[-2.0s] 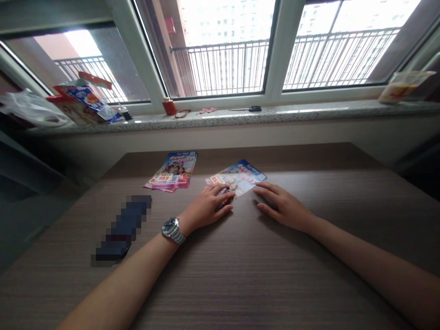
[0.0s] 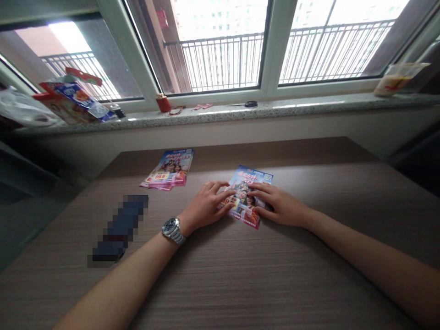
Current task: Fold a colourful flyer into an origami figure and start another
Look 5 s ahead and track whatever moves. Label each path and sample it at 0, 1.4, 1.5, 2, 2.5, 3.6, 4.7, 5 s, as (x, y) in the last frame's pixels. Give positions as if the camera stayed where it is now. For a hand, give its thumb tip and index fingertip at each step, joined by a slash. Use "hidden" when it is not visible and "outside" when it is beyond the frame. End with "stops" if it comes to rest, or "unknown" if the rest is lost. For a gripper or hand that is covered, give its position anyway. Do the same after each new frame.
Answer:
left hand: (233, 205)/(238, 194) (237, 228)/(246, 199) (237, 231)/(246, 199) (237, 229)/(246, 199) (237, 228)/(247, 200) (238, 219)/(247, 205) (234, 204)/(237, 184) (234, 206)/(236, 190)
right hand: (256, 210)/(247, 197) (257, 217)/(245, 200) (257, 216)/(245, 200) (258, 217)/(246, 202) (260, 228)/(246, 206) (263, 205)/(258, 208) (258, 199)/(255, 184) (258, 200)/(253, 187)

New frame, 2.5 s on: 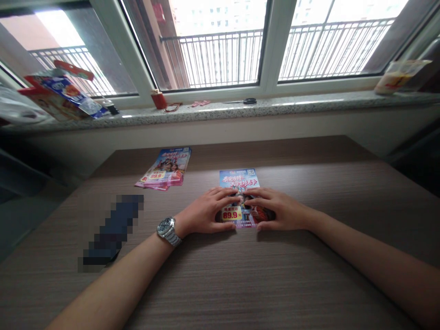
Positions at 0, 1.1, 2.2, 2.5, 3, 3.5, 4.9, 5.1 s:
colourful flyer: (241, 195) (241, 191) (243, 196) (243, 198) (244, 202) stops
left hand: (235, 229)/(245, 200) (236, 220)/(245, 205) (232, 204)/(235, 184) (232, 206)/(234, 189) (234, 209)/(239, 196) (232, 203)/(235, 197) (230, 200)/(230, 192) (229, 200)/(228, 191)
right hand: (258, 228)/(244, 206) (261, 205)/(257, 208) (256, 198)/(253, 184) (256, 200)/(251, 186) (255, 201)/(251, 187) (255, 202)/(255, 190) stops

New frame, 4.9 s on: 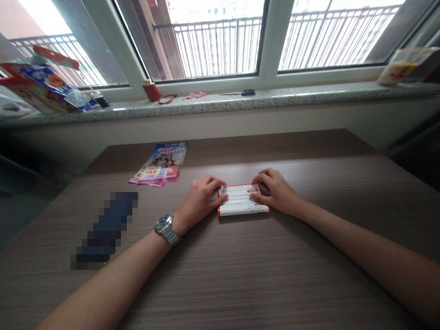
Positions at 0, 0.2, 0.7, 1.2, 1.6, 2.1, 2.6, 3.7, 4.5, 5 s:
left hand: (227, 196)/(227, 188) (226, 196)/(225, 187) (227, 196)/(228, 190) (227, 196)/(230, 190) (228, 197)/(233, 191) (229, 198)/(238, 193) (225, 193)/(235, 188) (239, 230)/(252, 213) (240, 235)/(252, 216) (240, 235)/(254, 216)
right hand: (252, 195)/(253, 186) (252, 195)/(253, 185) (252, 195)/(253, 186) (252, 195)/(253, 185) (252, 195)/(253, 186) (251, 196)/(244, 187) (250, 196)/(243, 190) (251, 195)/(244, 189) (252, 194)/(244, 188) (257, 213)/(244, 200)

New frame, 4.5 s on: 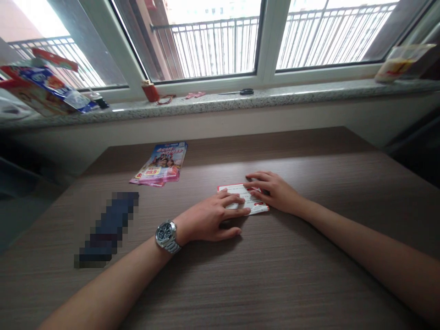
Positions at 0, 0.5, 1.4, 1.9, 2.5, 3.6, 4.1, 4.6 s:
left hand: (240, 233)/(252, 214) (240, 232)/(254, 213) (232, 230)/(251, 214) (211, 233)/(230, 218) (218, 239)/(233, 218) (233, 197)/(231, 185) (232, 199)/(230, 189) (228, 187)/(230, 182)
right hand: (252, 192)/(243, 187) (257, 210)/(244, 198) (265, 232)/(249, 215) (264, 232)/(250, 215) (266, 232)/(255, 220) (256, 199)/(252, 187) (257, 199)/(251, 185) (259, 186)/(259, 180)

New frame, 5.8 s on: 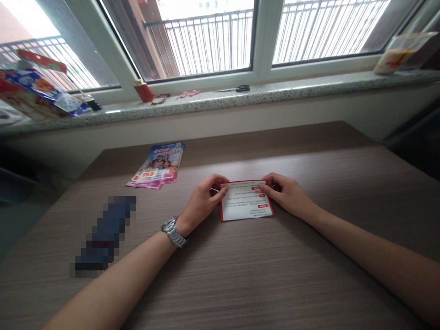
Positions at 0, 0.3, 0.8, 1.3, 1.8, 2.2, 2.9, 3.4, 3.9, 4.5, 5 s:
left hand: (227, 189)/(229, 184) (227, 189)/(229, 185) (241, 209)/(250, 200) (251, 232)/(265, 214) (251, 233)/(264, 214) (252, 234)/(263, 215) (252, 233)/(264, 215) (251, 238)/(263, 215) (252, 237)/(266, 216) stops
right hand: (259, 186)/(260, 187) (260, 186)/(259, 187) (262, 186)/(261, 188) (261, 186)/(262, 189) (261, 186)/(261, 189) (261, 187)/(262, 189) (261, 187)/(261, 189) (262, 187)/(261, 188) (261, 187)/(262, 189) (262, 185)/(258, 176) (279, 228)/(263, 215)

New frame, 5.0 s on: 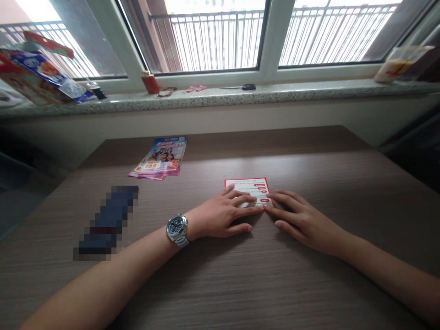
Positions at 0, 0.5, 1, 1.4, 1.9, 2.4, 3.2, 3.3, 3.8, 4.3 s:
left hand: (252, 231)/(269, 210) (252, 232)/(268, 211) (257, 223)/(266, 206) (253, 219)/(261, 203) (237, 194)/(245, 183) (236, 198)/(245, 185) stops
right hand: (279, 222)/(263, 209) (286, 224)/(271, 210) (283, 214)/(271, 202) (271, 193)/(260, 184) (260, 188)/(251, 178) (255, 179)/(256, 179) (256, 187)/(257, 185) (257, 188)/(257, 186) (259, 196)/(259, 191) (262, 211)/(261, 203)

